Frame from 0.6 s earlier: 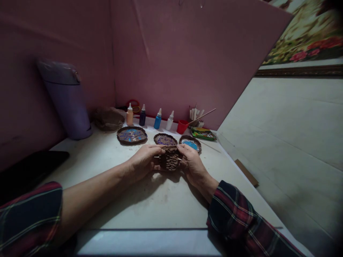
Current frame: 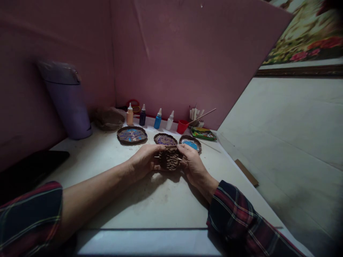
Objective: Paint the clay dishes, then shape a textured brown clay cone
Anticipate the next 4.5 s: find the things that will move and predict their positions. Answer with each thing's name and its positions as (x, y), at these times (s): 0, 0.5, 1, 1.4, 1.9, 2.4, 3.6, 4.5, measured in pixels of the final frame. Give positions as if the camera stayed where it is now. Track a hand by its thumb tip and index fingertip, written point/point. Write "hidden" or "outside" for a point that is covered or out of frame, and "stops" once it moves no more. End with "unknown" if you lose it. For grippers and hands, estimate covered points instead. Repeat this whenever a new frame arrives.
left hand: (168, 149)/(175, 149) (167, 155)/(174, 147) (168, 154)/(174, 148) (168, 155)/(175, 147) (169, 153)/(174, 148) (163, 146)/(168, 147) (165, 145)/(164, 147) (167, 145)/(165, 147)

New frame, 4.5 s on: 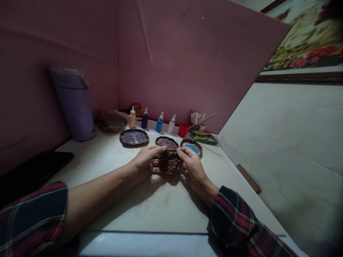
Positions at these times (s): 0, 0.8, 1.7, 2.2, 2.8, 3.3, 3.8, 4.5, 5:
left hand: (169, 148)/(167, 151) (170, 148)/(168, 151) (168, 153)/(175, 151) (169, 156)/(177, 153) (169, 156)/(177, 153) (169, 156)/(177, 153) (168, 156)/(176, 152) (167, 155)/(175, 151) (164, 152)/(169, 150)

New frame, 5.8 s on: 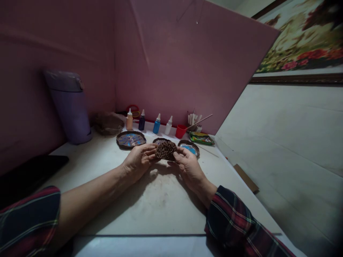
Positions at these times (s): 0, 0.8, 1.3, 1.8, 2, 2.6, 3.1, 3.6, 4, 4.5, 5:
left hand: (156, 148)/(160, 145) (159, 145)/(162, 140) (159, 142)/(163, 140) (165, 152)/(169, 149) (162, 151)/(165, 148) (160, 147)/(165, 146) (161, 147)/(166, 146) (159, 146)/(165, 144) (158, 147)/(165, 146) stops
right hand: (173, 151)/(174, 149) (169, 157)/(170, 150) (169, 160)/(168, 149) (169, 156)/(170, 147) (169, 154)/(168, 151) (174, 151)/(173, 150) (174, 151)/(173, 151) (175, 149)/(173, 151) (176, 148)/(174, 153) (177, 148)/(176, 151) (178, 146)/(175, 151)

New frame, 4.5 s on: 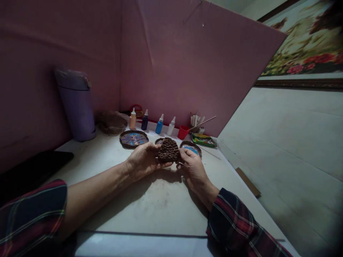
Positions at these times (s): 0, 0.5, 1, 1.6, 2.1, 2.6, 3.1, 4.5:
textured brown clay cone: (168, 151) (168, 151) (167, 152) (167, 153) (164, 152) (165, 152) (165, 152) (170, 164)
left hand: (160, 148)/(168, 146) (159, 146)/(167, 147) (160, 146)/(166, 145) (160, 147)/(166, 147) (158, 146)/(164, 145) (158, 145)/(165, 145) (160, 146)/(167, 146) (166, 148)/(172, 156)
right hand: (180, 149)/(178, 152) (181, 146)/(178, 152) (181, 146)/(174, 148) (178, 148)/(172, 149) (180, 148)/(175, 150) (178, 149)/(173, 151) stops

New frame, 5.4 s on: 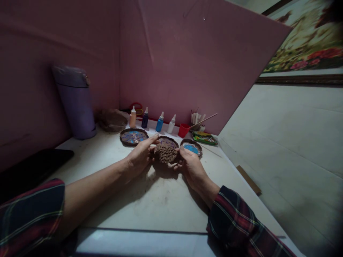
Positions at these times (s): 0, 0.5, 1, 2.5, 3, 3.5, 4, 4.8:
left hand: (160, 134)/(163, 143) (156, 131)/(167, 141) (156, 131)/(166, 141) (161, 133)/(172, 144) (163, 134)/(174, 145) (165, 134)/(174, 146) (159, 133)/(169, 144) (160, 132)/(169, 143)
right hand: (179, 145)/(173, 150) (177, 146)/(170, 150) (173, 151)/(172, 155) (172, 154)/(174, 157) (172, 157)/(174, 158) (172, 157)/(175, 158) (174, 152)/(172, 156) (172, 155)/(173, 157)

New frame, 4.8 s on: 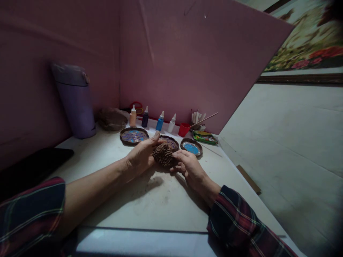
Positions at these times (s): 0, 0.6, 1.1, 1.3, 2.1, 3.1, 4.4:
left hand: (160, 131)/(169, 143) (165, 133)/(175, 145) (166, 132)/(176, 147) (162, 133)/(173, 145) (160, 132)/(170, 143) (162, 133)/(174, 144) (154, 130)/(166, 140)

